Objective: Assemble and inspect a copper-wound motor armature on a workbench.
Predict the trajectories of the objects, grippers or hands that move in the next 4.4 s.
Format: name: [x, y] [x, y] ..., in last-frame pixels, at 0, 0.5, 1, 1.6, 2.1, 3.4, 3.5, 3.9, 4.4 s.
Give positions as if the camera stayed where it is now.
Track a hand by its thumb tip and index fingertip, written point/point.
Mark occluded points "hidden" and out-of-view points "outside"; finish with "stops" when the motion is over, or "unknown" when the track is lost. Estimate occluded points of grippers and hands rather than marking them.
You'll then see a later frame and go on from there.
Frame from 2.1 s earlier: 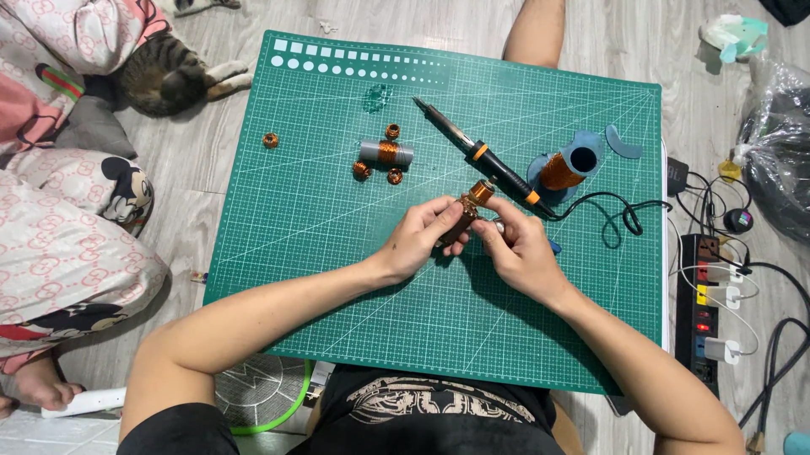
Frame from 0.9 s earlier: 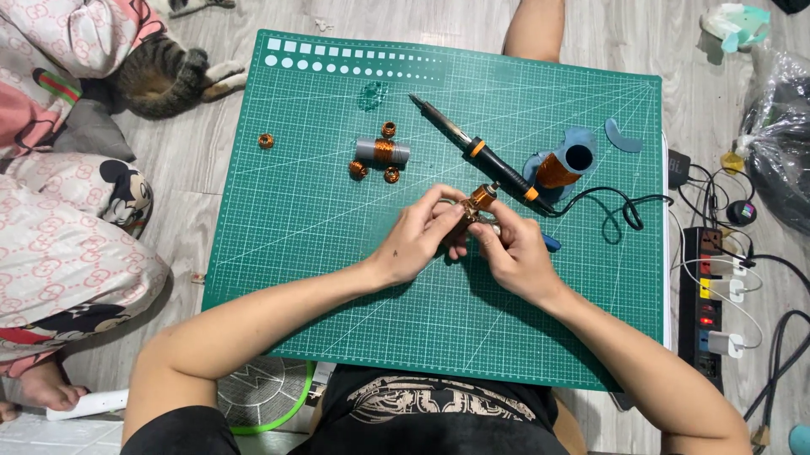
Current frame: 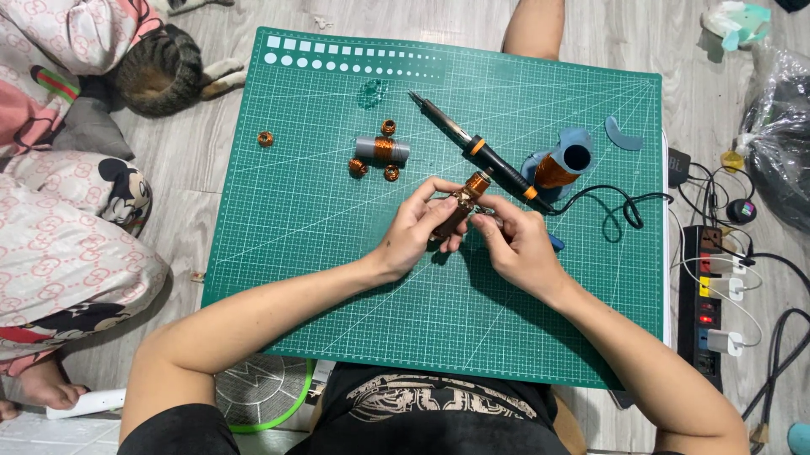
copper-wound motor armature: [461, 207] [461, 210] [466, 203] [462, 206] [466, 209] [561, 72] [573, 62] [513, 22] [424, 18]
left hand: [450, 198]/[463, 190] [448, 199]/[464, 189] [463, 208]/[465, 189] [450, 199]/[463, 192] [452, 198]/[466, 179] [568, 83]/[569, 68] [579, 74]/[579, 60] [527, 19]/[534, 12] outside/[440, 13]
right hand: [478, 215]/[463, 198] [472, 219]/[456, 204] [476, 216]/[469, 210] [480, 214]/[466, 204] [475, 215]/[457, 192] [682, 93]/[675, 87] [704, 83]/[692, 75] [604, 204]/[591, 193] [651, 74]/[639, 75]

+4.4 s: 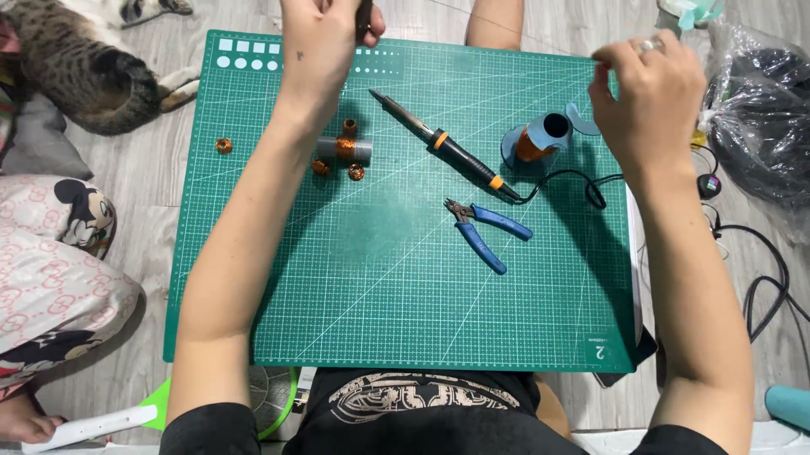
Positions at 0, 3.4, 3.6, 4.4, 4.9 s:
copper-wound motor armature: [362, 15] hidden hidden hidden [109, 40]
right hand: [602, 63]/[591, 65] [598, 286]/[593, 263] [519, 224]/[508, 218] [688, 63]/[676, 49] [726, 43]/[734, 41]

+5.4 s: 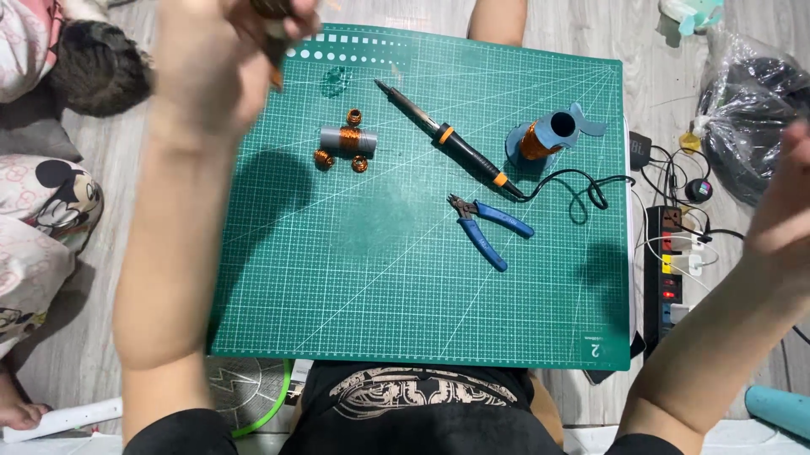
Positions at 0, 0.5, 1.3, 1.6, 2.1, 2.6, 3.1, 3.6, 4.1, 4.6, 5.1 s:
copper-wound motor armature: [271, 18] [386, 170] [413, 190] [408, 186] [320, 105] [185, 64] [149, 63] [145, 63] [154, 64] [136, 66] [152, 66]
left hand: outside [368, 149]/[403, 156] [401, 177]/[433, 173] [399, 174]/[427, 166] [321, 111]/[338, 93] [168, 58]/[188, 50] [122, 56]/[143, 41] [116, 55]/[139, 41] [129, 53]/[155, 45] [110, 55]/[139, 49] [124, 55]/[151, 48]
right hand: [803, 180]/[789, 146] [473, 244]/[476, 237] [466, 224]/[464, 222] [472, 220]/[470, 213] [523, 170]/[540, 153] [540, 186]/[559, 151] [541, 184]/[577, 139] [606, 176]/[606, 162] [597, 188]/[575, 157] [625, 175]/[615, 168] [579, 172]/[569, 137]

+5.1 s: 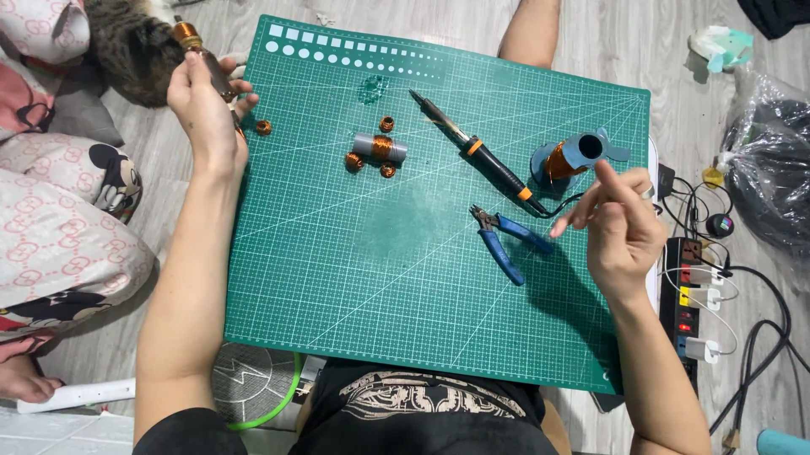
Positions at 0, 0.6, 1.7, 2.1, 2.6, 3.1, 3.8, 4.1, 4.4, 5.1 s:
copper-wound motor armature: [209, 68] [233, 73] [16, 84] [173, 129] [398, 194] [444, 212] [449, 209] [449, 208] [449, 213] [452, 215]
left hand: [186, 57]/[210, 52] [219, 61]/[236, 59] outside/[23, 54] outside [399, 203]/[407, 177] [453, 221]/[458, 194] [447, 206]/[454, 190] [444, 205]/[452, 196] [444, 201]/[453, 192] [445, 199]/[443, 190]
right hand: [607, 199]/[599, 165] [591, 221]/[592, 215] [602, 290]/[589, 278] [584, 275]/[566, 268] [497, 276]/[488, 245] [465, 240]/[466, 224] [474, 230]/[470, 221] [473, 228]/[471, 213] [468, 229]/[467, 207] [468, 230]/[459, 196]

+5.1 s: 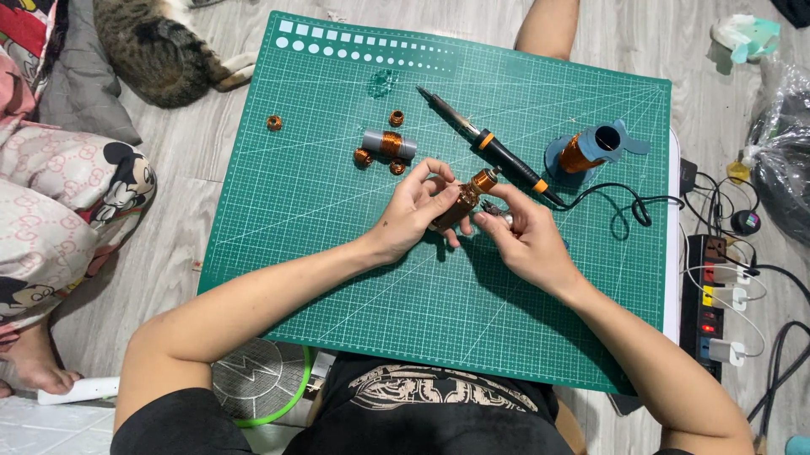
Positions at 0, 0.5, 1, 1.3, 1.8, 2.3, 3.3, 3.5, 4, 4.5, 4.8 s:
left hand: [456, 185]/[455, 178] [457, 187]/[461, 182] [455, 187]/[460, 190] [474, 206]/[472, 184] [458, 189]/[461, 183] [452, 182]/[457, 181] [451, 184]/[461, 186] [451, 185]/[463, 190] [450, 181]/[460, 185] [461, 196]/[460, 188] [462, 194]/[467, 191]
right hand: [479, 216]/[470, 183] [474, 218]/[464, 179] [475, 215]/[468, 178] [485, 209]/[480, 176] [482, 211]/[476, 190] [481, 213]/[475, 210] [473, 213]/[467, 177] [474, 213]/[467, 179] [481, 211]/[472, 177] [475, 211]/[466, 177] [473, 205]/[464, 168]

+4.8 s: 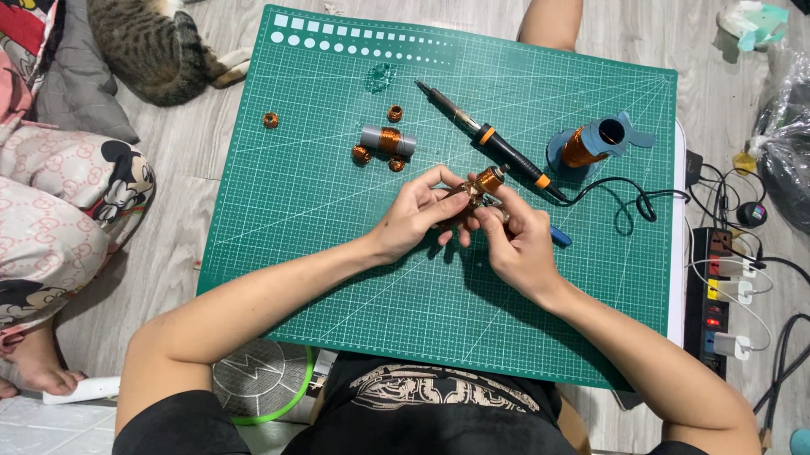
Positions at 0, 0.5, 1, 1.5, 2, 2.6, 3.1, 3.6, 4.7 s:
left hand: [461, 193]/[467, 189] [468, 195]/[475, 185] [460, 183]/[478, 195] [470, 194]/[480, 194] [460, 190]/[477, 197] [473, 205]/[481, 198] [461, 193]/[476, 200] [461, 190]/[474, 211] [459, 195]/[471, 219]
right hand: [473, 204]/[464, 166] [479, 205]/[473, 175] [478, 207]/[468, 171] [480, 205]/[472, 177] [478, 207]/[469, 171] [483, 208]/[478, 183] [480, 209]/[469, 173] [480, 208]/[469, 183] [475, 214]/[465, 181]

